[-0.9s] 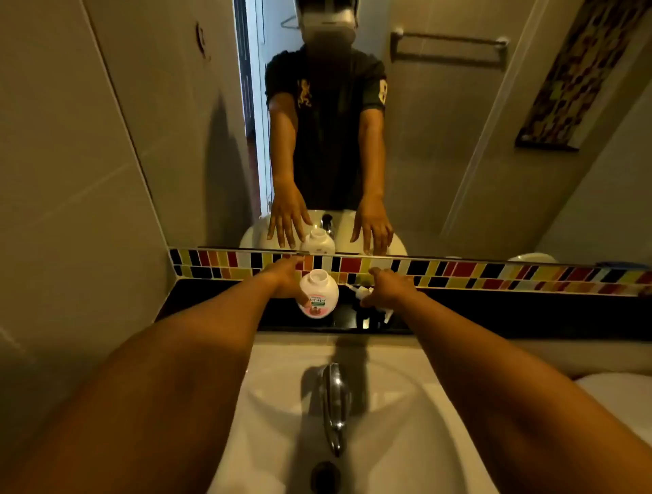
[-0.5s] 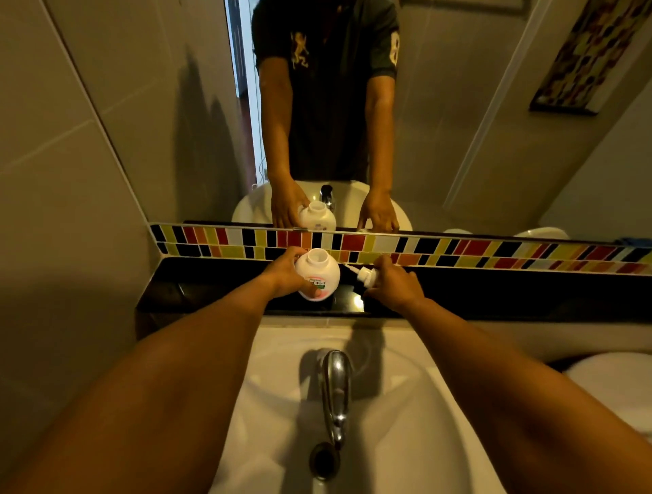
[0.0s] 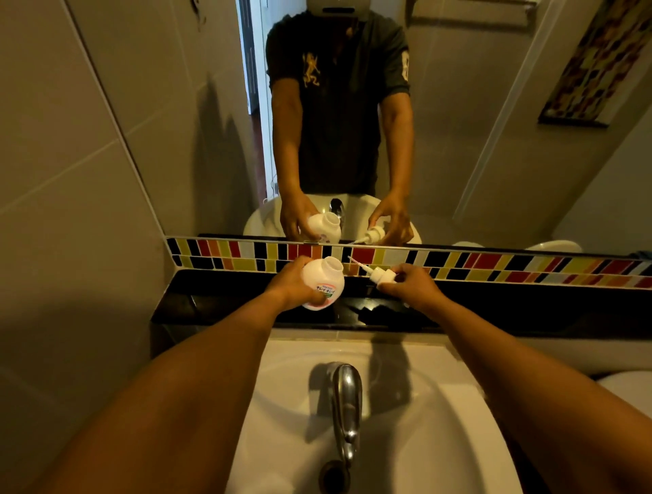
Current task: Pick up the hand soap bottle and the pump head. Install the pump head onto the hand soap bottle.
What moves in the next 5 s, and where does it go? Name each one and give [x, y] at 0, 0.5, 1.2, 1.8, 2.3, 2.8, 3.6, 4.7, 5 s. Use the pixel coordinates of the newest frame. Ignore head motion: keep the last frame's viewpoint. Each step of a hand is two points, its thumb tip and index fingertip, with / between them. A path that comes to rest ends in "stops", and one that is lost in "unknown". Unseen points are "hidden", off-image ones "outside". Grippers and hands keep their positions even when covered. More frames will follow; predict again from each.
white hand soap bottle: [322, 284] [321, 275] [345, 279] [351, 268] [358, 271] [361, 261] [367, 263] [356, 258] [356, 254]
white pump head: [382, 276] [382, 267] [381, 268] [400, 237] [405, 224] [407, 214] [413, 205] [402, 212] [406, 207]
left hand: [328, 301]/[315, 266] [315, 295]/[314, 250] [341, 296]/[343, 252] [352, 285]/[349, 248] [356, 276]/[354, 258] [359, 267]/[358, 246] [363, 263]/[359, 255] [354, 263]/[353, 243] [354, 259]/[353, 238]
right hand: [379, 290]/[387, 275] [384, 281]/[382, 254] [373, 286]/[368, 254] [385, 243]/[393, 222] [388, 237]/[385, 230] [387, 224]/[383, 231] [398, 232]/[385, 221] [384, 226]/[380, 231] [386, 219]/[377, 230]

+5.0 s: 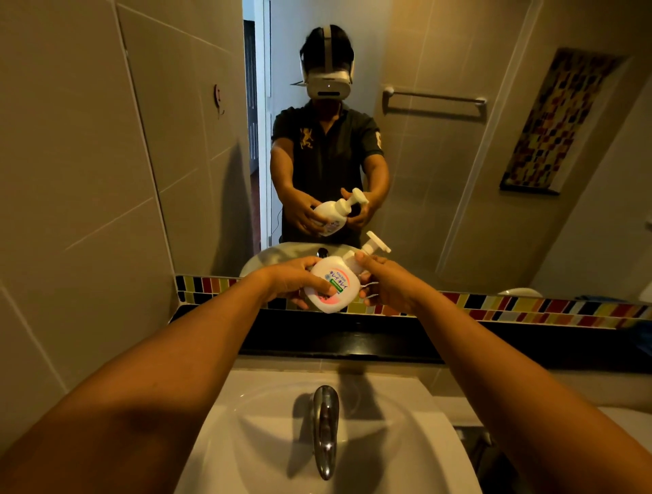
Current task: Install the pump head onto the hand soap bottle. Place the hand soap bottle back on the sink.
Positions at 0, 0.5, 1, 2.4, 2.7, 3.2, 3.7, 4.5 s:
white hand soap bottle: [332, 284] [332, 280] [334, 283] [343, 284] [344, 287] [353, 287] [356, 287] [336, 294]
white pump head: [369, 249] [368, 245] [371, 248] [379, 247] [379, 246] [389, 246] [387, 248] [347, 257]
left hand: [331, 289]/[331, 273] [330, 285]/[330, 269] [332, 290]/[333, 271] [342, 291]/[343, 271] [342, 290]/[344, 274] [348, 290]/[354, 277] [359, 297]/[353, 266] [338, 304]/[329, 280]
right hand: [353, 256]/[350, 267] [355, 260]/[354, 258] [351, 254]/[352, 266] [357, 257]/[360, 265] [354, 257]/[357, 263] [360, 250]/[364, 261] [359, 253]/[366, 261] [342, 301]/[346, 285]

